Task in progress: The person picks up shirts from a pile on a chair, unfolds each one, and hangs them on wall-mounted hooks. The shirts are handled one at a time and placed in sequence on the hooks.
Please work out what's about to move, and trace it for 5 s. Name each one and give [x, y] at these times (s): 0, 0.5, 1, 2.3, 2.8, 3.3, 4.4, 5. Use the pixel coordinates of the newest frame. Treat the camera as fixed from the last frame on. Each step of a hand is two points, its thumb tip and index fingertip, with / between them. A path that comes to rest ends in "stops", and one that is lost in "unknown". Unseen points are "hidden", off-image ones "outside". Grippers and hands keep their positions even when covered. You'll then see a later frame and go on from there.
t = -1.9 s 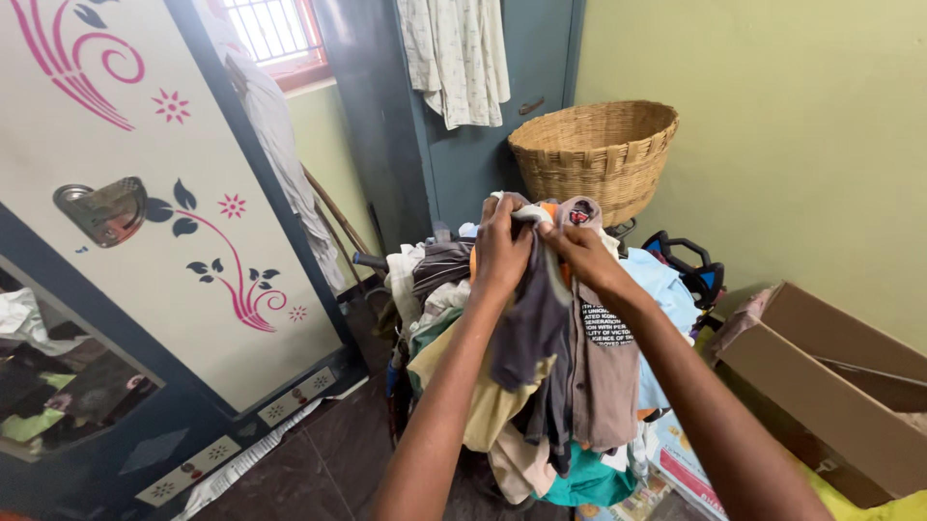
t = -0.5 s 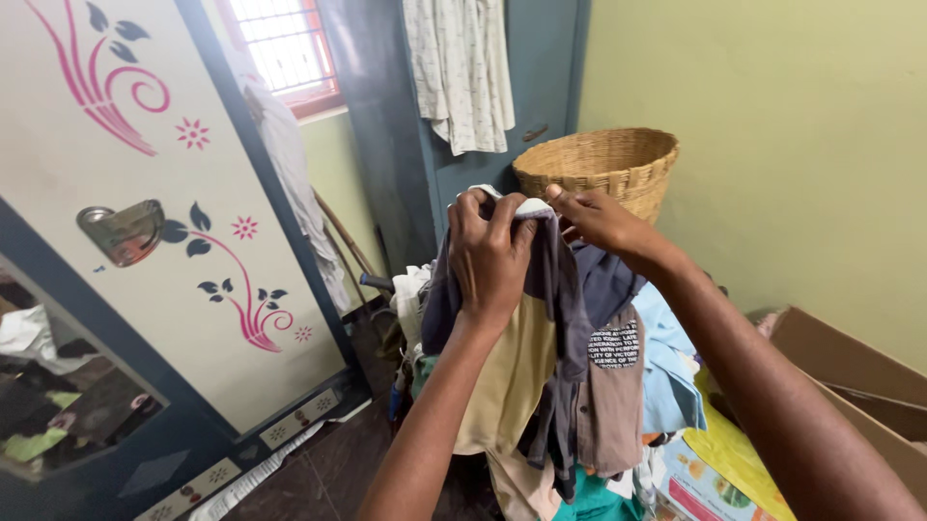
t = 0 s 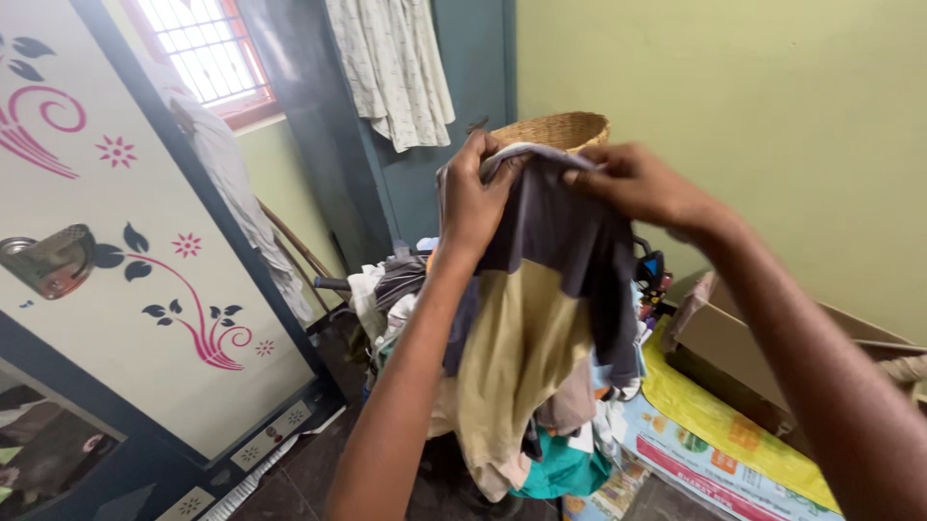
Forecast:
grey and tan T-shirt: [529, 297] [829, 362] outside outside outside outside outside outside
left hand: [527, 153]/[503, 153] [821, 226]/[791, 211] outside outside outside outside outside outside
right hand: [572, 179]/[565, 174] outside/[913, 192] outside outside outside outside outside outside

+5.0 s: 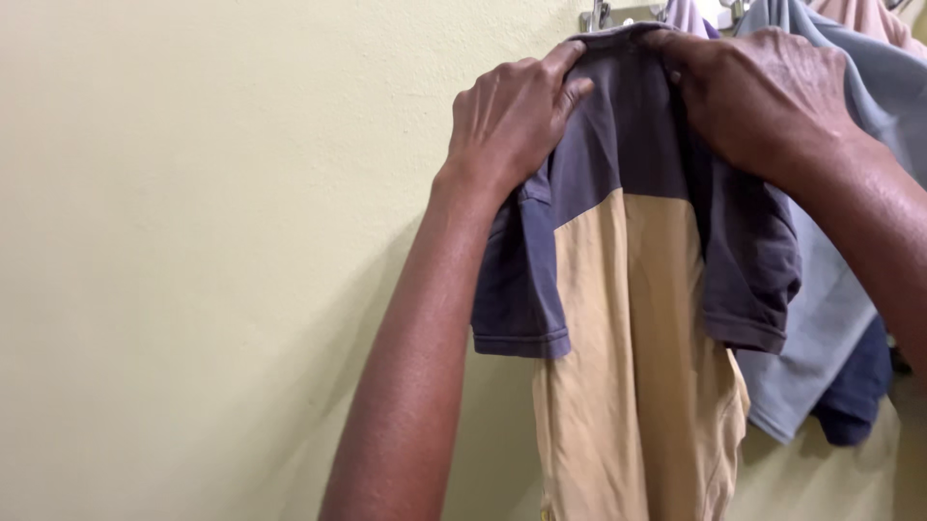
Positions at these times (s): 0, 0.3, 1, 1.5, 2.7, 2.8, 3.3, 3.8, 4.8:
grey and tan T-shirt: [634, 275] [651, 257] [645, 236] [627, 234] [627, 211] [627, 216] [622, 217] [620, 223] hidden
left hand: [588, 84]/[577, 46] [587, 53]/[599, 25] [580, 52]/[589, 14] [582, 58]/[576, 39] [586, 81]/[584, 57] [586, 80]/[584, 52] [573, 114]/[576, 101] [623, 102]/[571, 104] [552, 123]/[535, 100]
right hand: [687, 69]/[656, 38] [722, 58]/[668, 7] [688, 68]/[647, 16] [672, 55]/[617, 5] [660, 104]/[634, 48] [655, 111]/[639, 54] [634, 140]/[636, 92] [645, 150]/[635, 110] [878, 163]/[853, 153]

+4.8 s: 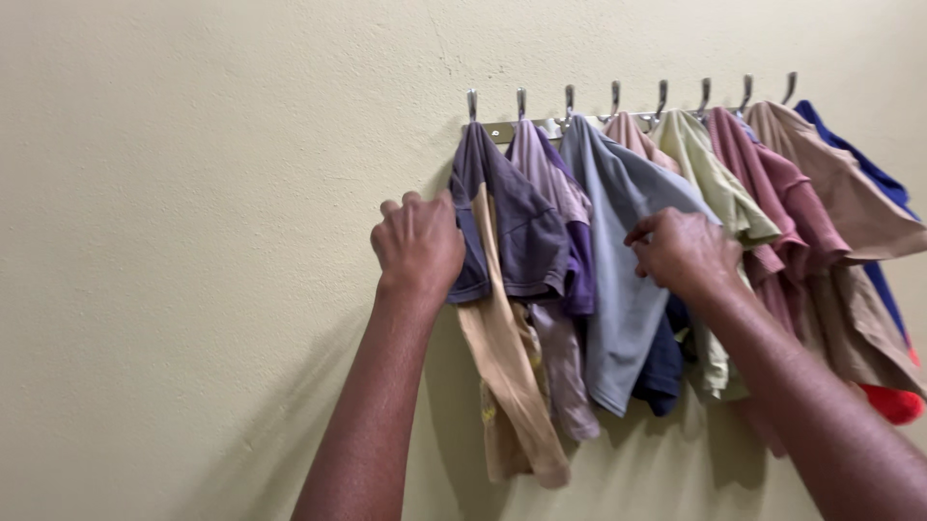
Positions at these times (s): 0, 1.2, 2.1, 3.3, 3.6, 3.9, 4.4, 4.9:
left hand: [444, 232]/[432, 217] [602, 91]/[596, 32] unknown
right hand: [639, 250]/[629, 243] outside unknown

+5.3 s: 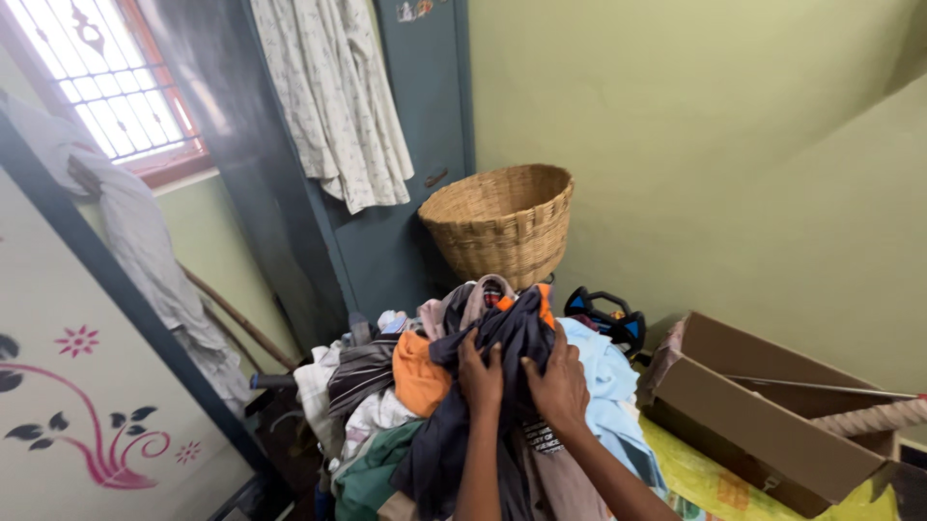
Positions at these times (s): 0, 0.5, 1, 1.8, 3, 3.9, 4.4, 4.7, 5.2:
navy T-shirt with orange collar: [500, 384] [497, 368] [489, 375] [492, 377] [477, 367] [473, 335] [513, 316] [591, 356] [718, 326]
left hand: [497, 343]/[475, 330] [490, 329]/[476, 325] [459, 327]/[461, 329] [453, 332]/[451, 331] [430, 221]/[431, 222] [377, 201]/[371, 203] [409, 229]/[401, 219] [496, 191]/[471, 158] [639, 223]/[617, 167]
right hand: [524, 363]/[560, 321] [542, 368]/[563, 331] [544, 368]/[554, 330] [543, 371]/[552, 335] [508, 298]/[510, 274] [533, 245]/[528, 250] [537, 139]/[527, 156] [543, 138]/[538, 155] [648, 129]/[648, 134]

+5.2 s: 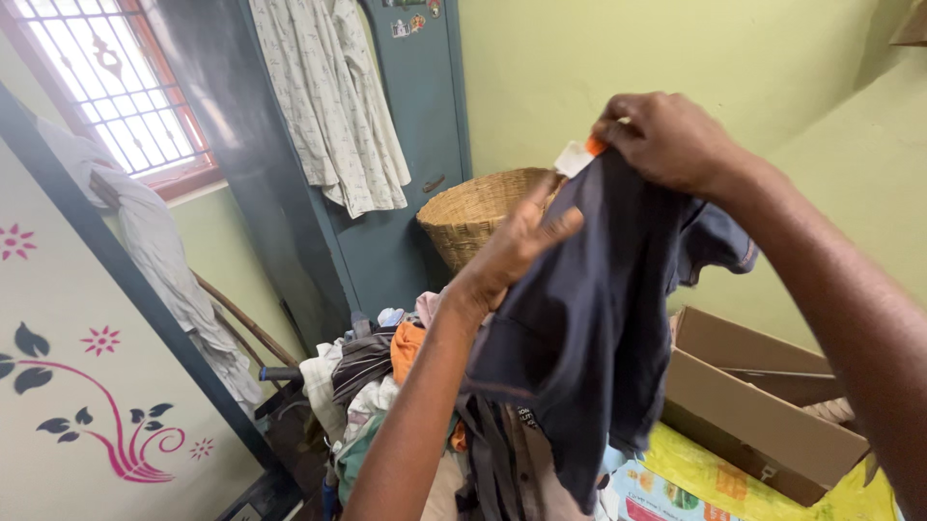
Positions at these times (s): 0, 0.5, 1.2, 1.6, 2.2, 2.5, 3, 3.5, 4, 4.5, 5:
navy T-shirt with orange collar: [601, 297] [708, 283] [912, 266] outside outside outside outside outside outside outside outside
left hand: [583, 215]/[573, 165] [684, 213]/[683, 230] [818, 185]/[804, 162] outside outside outside outside outside outside outside outside
right hand: [601, 128]/[605, 133] [738, 109]/[749, 118] outside outside outside outside outside outside outside outside outside

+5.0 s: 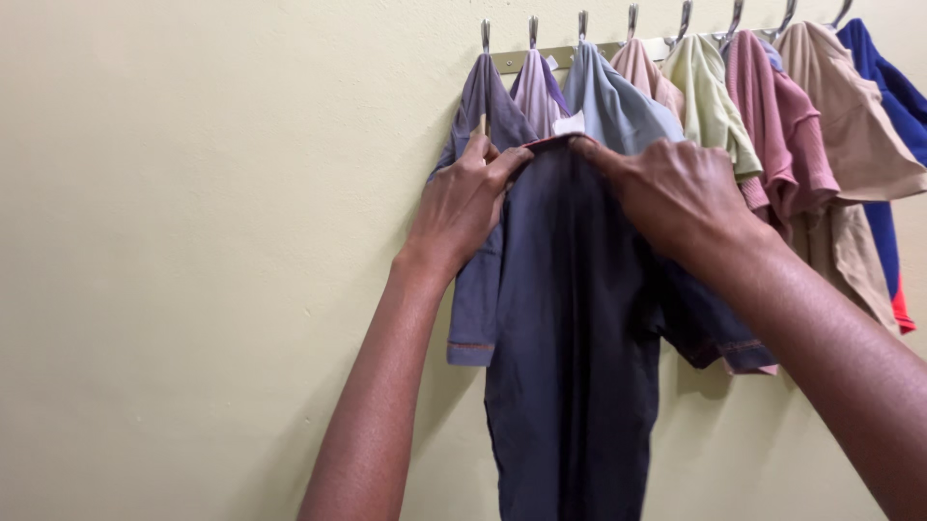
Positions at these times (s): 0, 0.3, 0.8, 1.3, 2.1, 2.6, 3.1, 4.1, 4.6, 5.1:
navy T-shirt with orange collar: [572, 326] [526, 273] [510, 230] [523, 209] [529, 196] [521, 199] [523, 204] [523, 227] [524, 235] [524, 227]
left hand: [494, 180]/[525, 152] [467, 145]/[501, 113] [453, 119]/[481, 83] [472, 93]/[495, 59] [485, 89]/[490, 50] [489, 101]/[487, 68] [492, 113]/[483, 81] [480, 149]/[481, 138] [504, 151]/[484, 157] [511, 180]/[486, 159]
right hand: [641, 167]/[580, 130] [596, 135]/[547, 112] [549, 112]/[522, 83] [553, 94]/[521, 60] [539, 99]/[517, 65] [531, 106]/[517, 76] [529, 121]/[522, 85] [525, 172]/[535, 134] [545, 197]/[550, 171] [528, 200]/[558, 190]

